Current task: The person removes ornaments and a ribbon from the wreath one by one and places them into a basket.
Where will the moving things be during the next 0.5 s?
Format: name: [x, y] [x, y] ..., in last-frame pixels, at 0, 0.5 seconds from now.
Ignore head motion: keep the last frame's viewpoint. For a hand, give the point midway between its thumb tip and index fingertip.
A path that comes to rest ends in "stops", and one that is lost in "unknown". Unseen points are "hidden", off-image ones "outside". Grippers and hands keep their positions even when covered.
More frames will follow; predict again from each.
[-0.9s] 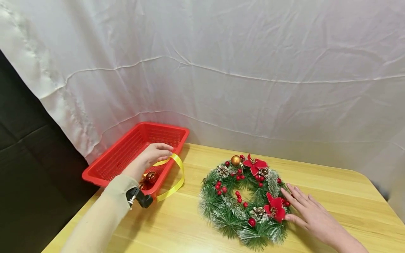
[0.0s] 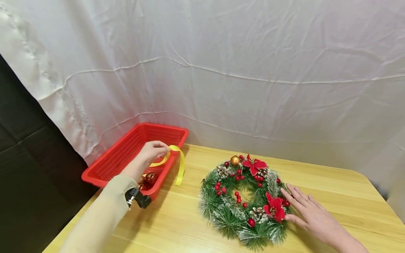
yellow ribbon: [171, 149] [150, 137]
left hand: [170, 150] [148, 131]

